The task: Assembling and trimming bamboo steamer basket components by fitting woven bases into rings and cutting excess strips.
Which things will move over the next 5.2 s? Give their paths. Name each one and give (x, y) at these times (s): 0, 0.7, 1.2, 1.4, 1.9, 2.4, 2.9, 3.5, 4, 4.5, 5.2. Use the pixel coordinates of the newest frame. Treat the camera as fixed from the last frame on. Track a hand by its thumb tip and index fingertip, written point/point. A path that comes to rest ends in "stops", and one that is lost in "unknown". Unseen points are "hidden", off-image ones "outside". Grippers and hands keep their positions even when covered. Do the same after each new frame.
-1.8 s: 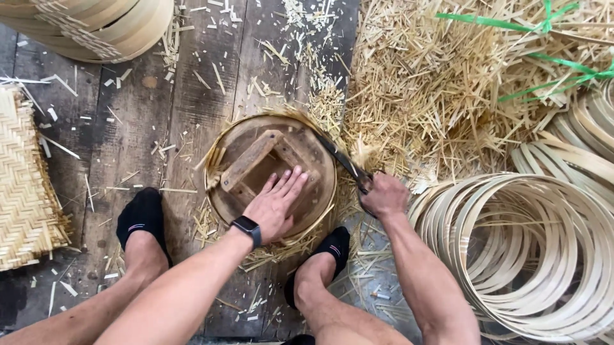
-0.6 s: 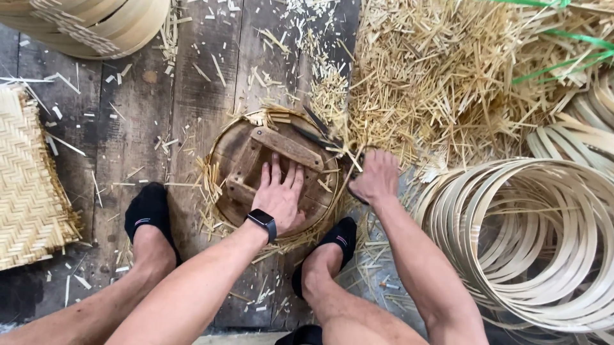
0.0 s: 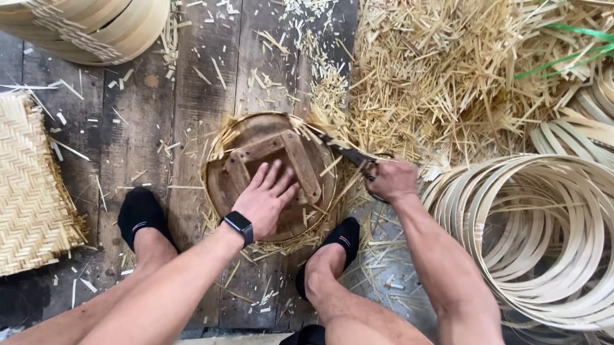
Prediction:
black metal scissors: (355, 156) (347, 178) (351, 167) (345, 157) (341, 174) (339, 163) (338, 159) (345, 156) (351, 159) (353, 158) (365, 160)
round wooden mold with handle frame: (272, 177) (269, 183) (272, 181) (271, 184) (270, 184) (264, 183) (269, 181) (270, 183) (268, 183) (269, 181) (258, 186)
round woven bamboo tray: (272, 179) (269, 185) (272, 183) (271, 184) (270, 185) (265, 184) (270, 182) (271, 184) (270, 184) (271, 183) (260, 187)
left hand: (276, 219)/(295, 178) (324, 186)/(277, 146) (315, 207)/(291, 150) (309, 214)/(296, 155) (300, 226)/(305, 167) (319, 161)/(263, 157) (326, 191)/(281, 160) (308, 214)/(286, 167) (288, 236)/(292, 182) (269, 238)/(294, 196) (294, 219)/(286, 162)
right hand: (369, 169)/(379, 176) (361, 198)/(367, 207) (373, 181)/(379, 190) (358, 176)/(377, 170) (351, 200)/(370, 190) (350, 181)/(370, 174) (353, 176)/(367, 167) (364, 173)/(372, 174) (370, 173)/(377, 176) (369, 169)/(378, 176) (376, 170)/(385, 184)

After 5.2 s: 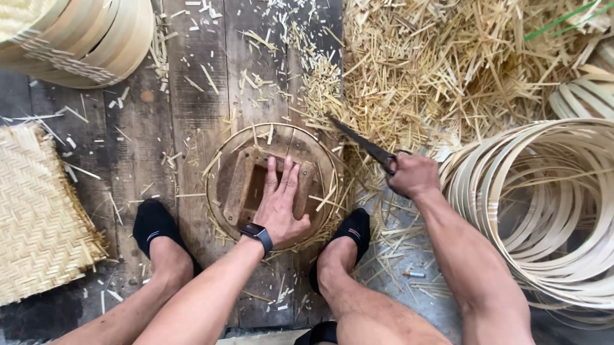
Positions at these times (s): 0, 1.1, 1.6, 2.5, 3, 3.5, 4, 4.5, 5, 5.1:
black metal scissors: (376, 152) (402, 138) stops
round wooden mold with handle frame: (272, 187) (283, 194) (283, 194) (286, 172) (290, 176) (331, 189) (344, 184) (280, 159) (272, 152) (272, 152)
round woven bamboo tray: (272, 188) (283, 194) (282, 194) (283, 173) (290, 176) (290, 202) outside stops
square woven bamboo mat: (36, 213) (36, 213) (36, 213) (36, 213) (36, 213) (36, 213) (36, 213) (36, 213) outside outside
left hand: (307, 218)/(295, 161) (291, 120)/(283, 132) (296, 131)/(286, 127) (244, 214)/(240, 213) (236, 183)/(236, 189) (251, 234)/(253, 233) (284, 149)/(303, 155) (143, 159)/(78, 152) (35, 204)/(39, 207) (55, 213)/(51, 212)
right hand: (393, 162)/(403, 176) (360, 175)/(369, 173) (343, 183)/(345, 183) (350, 193)/(352, 189) (280, 212)/(296, 181) (367, 211)/(363, 207) (415, 192)/(384, 179) (337, 188)/(331, 190) (310, 199)/(310, 205) (308, 198)/(310, 208)

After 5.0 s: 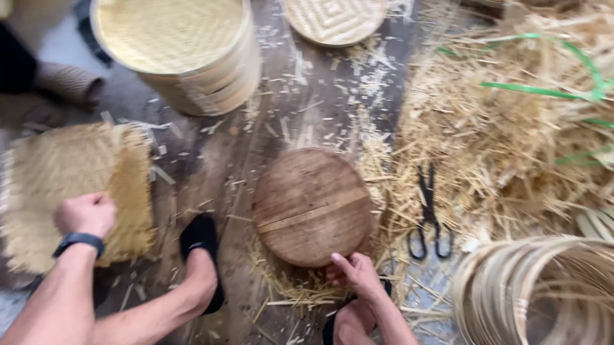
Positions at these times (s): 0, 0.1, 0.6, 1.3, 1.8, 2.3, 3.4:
square woven bamboo mat: (77, 195) (77, 199) (85, 205) (95, 200) (64, 227) (319, 204) (347, 213)
square woven bamboo mat: hidden hidden hidden (30, 202) (125, 180) (138, 178) (138, 178)
left hand: (105, 200)/(105, 204) (117, 212)/(113, 211) (110, 204)/(108, 201) (62, 211)/(65, 208) (140, 198)/(141, 193) (255, 194)/(251, 193) (314, 246)/(311, 243)
right hand: (337, 254)/(333, 262) (334, 254)/(332, 265) (337, 257)/(336, 267) (342, 258)/(342, 267) (389, 237)/(383, 241) (367, 221)/(374, 221) (313, 244)/(318, 211)

